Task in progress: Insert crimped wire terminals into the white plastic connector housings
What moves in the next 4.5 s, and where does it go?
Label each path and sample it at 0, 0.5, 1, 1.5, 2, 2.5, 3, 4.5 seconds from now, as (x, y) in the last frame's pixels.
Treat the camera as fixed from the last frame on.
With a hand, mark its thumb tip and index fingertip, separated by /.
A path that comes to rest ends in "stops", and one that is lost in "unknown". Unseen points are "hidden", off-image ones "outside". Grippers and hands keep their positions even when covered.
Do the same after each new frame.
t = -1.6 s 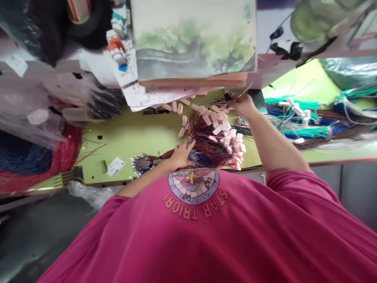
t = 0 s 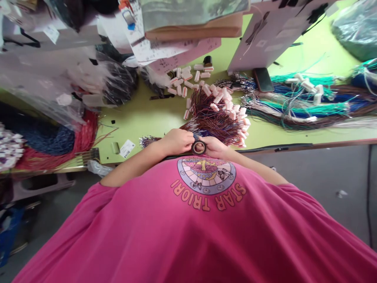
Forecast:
black tape roll: (199, 147) (204, 147) (203, 146) (198, 145) (196, 128) (201, 135) (205, 141) (206, 156)
pink, purple and brown wire bundle with white connectors: (206, 126) (206, 126) (206, 126) (206, 126) (206, 126) (207, 121) (211, 128) (217, 128)
left hand: (191, 144)/(188, 147) (196, 144)/(198, 146) (191, 145)/(190, 147) (193, 136)/(189, 140) (193, 116)/(193, 119) (193, 131)/(189, 116) (195, 145)/(194, 126) (204, 140)/(197, 118)

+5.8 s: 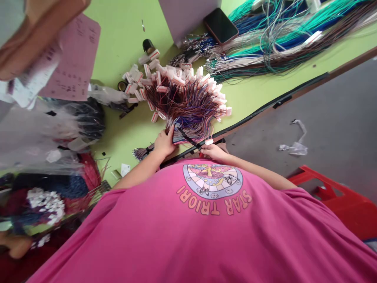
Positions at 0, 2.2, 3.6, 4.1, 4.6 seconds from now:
black tape roll: (201, 153) (165, 114) (185, 131) (177, 123) (169, 115)
pink, purple and brown wire bundle with white connectors: (187, 122) (175, 107) (160, 106) (172, 114) (175, 108)
left hand: (178, 144)/(171, 125) (173, 114)/(166, 109) (161, 124)/(163, 102) (167, 112)/(170, 113) (180, 120)/(168, 110)
right hand: (198, 152)/(198, 153) (195, 144)/(196, 144) (184, 131)/(187, 133) unknown

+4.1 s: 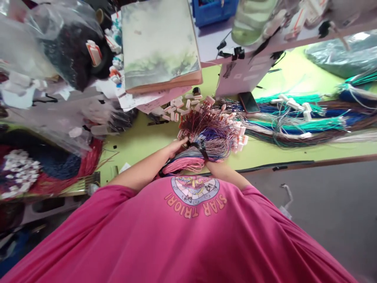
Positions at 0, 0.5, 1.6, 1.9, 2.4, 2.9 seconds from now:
black tape roll: (196, 151) (192, 142) (216, 171) (276, 166) (250, 166) (243, 158)
pink, purple and brown wire bundle with white connectors: (201, 145) (205, 142) (209, 143) (208, 146) (207, 143) (223, 131)
left hand: (195, 140)/(192, 140) (199, 150)/(192, 137) (208, 157)/(196, 144) (201, 167)/(191, 143) (191, 166)/(190, 152) (220, 156)/(215, 132)

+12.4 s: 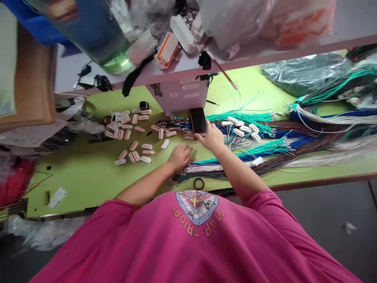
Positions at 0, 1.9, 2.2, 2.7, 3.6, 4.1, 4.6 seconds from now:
black smartphone in red case: (199, 121) (101, 169) (103, 175) stops
long green, blue, white and brown wire bundle: (259, 157) (255, 160) (254, 165) (247, 162) (241, 163) (242, 158) (243, 158)
left hand: (190, 155)/(192, 149) (141, 175)/(135, 168) (179, 182)/(179, 175) (187, 175)/(188, 168) (200, 174)/(201, 167) (199, 171)/(200, 163) (199, 168)/(200, 160)
right hand: (196, 137)/(205, 124) (203, 164)/(201, 161) (210, 174)/(209, 171) (223, 150)/(235, 140) (227, 152)/(227, 147) (261, 166)/(263, 156) (266, 168)/(270, 158)

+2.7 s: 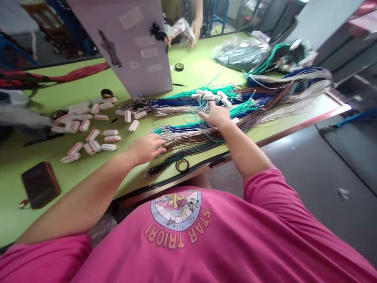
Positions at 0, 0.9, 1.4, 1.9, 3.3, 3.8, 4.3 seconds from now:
long green, blue, white and brown wire bundle: (227, 128) (222, 131) (222, 131) (223, 131) (250, 116) (243, 122) (247, 121)
left hand: (164, 150)/(166, 146) (181, 149)/(181, 145) (179, 146)/(180, 142) (178, 142)/(179, 138) (193, 119)/(193, 122) (282, 99)/(277, 100) (285, 107)/(283, 103)
right hand: (198, 116)/(208, 106) (203, 116)/(202, 115) (240, 126)/(239, 119) (245, 125)/(245, 117) (304, 100)/(292, 106) (314, 89)/(308, 93) (325, 95)/(325, 99)

